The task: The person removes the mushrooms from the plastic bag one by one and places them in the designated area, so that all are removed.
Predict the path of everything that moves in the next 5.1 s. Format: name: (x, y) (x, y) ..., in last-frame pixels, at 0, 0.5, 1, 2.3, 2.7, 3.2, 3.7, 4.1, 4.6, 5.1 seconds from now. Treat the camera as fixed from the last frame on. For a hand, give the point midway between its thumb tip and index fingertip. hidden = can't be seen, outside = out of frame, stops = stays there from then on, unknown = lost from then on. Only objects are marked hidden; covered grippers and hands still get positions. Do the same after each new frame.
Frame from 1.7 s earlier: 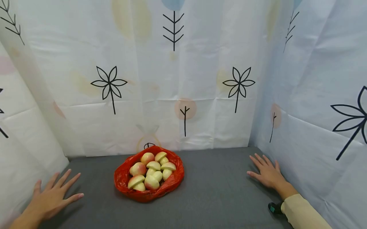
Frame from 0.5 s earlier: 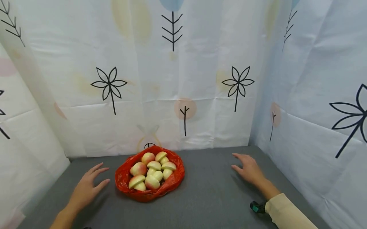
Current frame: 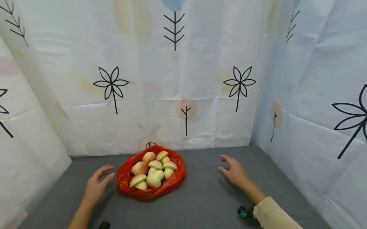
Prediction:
cream and pink mushroom: (169, 169) (169, 169) (169, 169) (169, 169) (169, 169) (168, 169) (169, 169) (169, 164) (172, 156) (178, 154)
left hand: (111, 170) (114, 170) (115, 170) (123, 176) stops
right hand: (219, 163) (205, 167) (193, 167) (169, 166) (167, 169) (167, 170) (167, 170) (168, 165) (171, 157) (177, 154)

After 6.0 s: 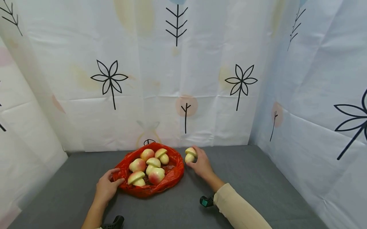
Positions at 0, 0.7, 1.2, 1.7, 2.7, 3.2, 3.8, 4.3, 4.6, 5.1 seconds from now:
right hand: (189, 156) (191, 158) (188, 155) (188, 153) (189, 152) (191, 151) (194, 149) (187, 150) (183, 150) (176, 143)

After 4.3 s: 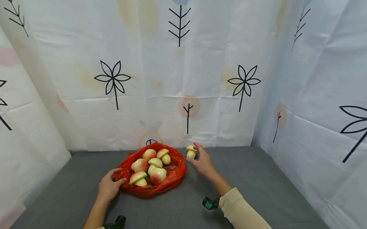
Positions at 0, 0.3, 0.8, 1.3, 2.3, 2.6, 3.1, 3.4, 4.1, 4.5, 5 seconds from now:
cream and pink mushroom: (158, 176) (158, 176) (158, 176) (158, 176) (158, 176) (158, 176) (158, 176) (158, 176) (158, 176) (158, 174) (161, 167)
right hand: (189, 151) (185, 150) (178, 144) (171, 150) (158, 167) (156, 171) (156, 174) (156, 174) (156, 176) (157, 173) (160, 166)

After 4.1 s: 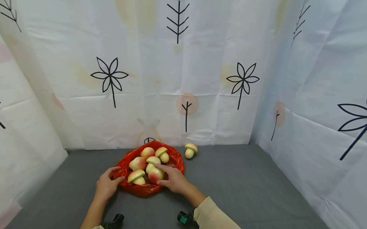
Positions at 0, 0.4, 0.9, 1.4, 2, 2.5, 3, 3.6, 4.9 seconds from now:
cream and pink mushroom: (156, 175) (156, 172) (159, 165) (166, 160) (185, 160) (196, 165) (205, 162) (208, 154) (209, 152)
right hand: (154, 174) (155, 172) (159, 165) (165, 159) (184, 160) (195, 164) (204, 161) (206, 154) (209, 153)

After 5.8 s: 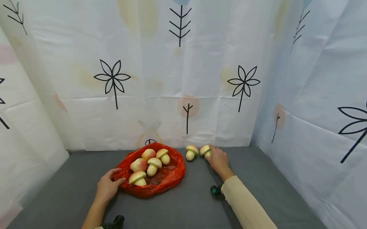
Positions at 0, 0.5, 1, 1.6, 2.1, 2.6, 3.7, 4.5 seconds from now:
right hand: (207, 152) (206, 152) (206, 151) (208, 148) (201, 143) (190, 144) (171, 156) (155, 159)

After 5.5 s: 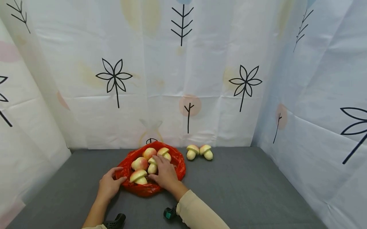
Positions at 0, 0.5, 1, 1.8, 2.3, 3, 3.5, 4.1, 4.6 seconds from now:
cream and pink mushroom: (153, 165) (153, 166) (154, 168) (158, 170) (161, 169) (168, 169) (182, 171) (197, 174) (211, 172)
right hand: (149, 166) (150, 168) (151, 170) (155, 172) (157, 170) (165, 170) (179, 173) (195, 176) (209, 174)

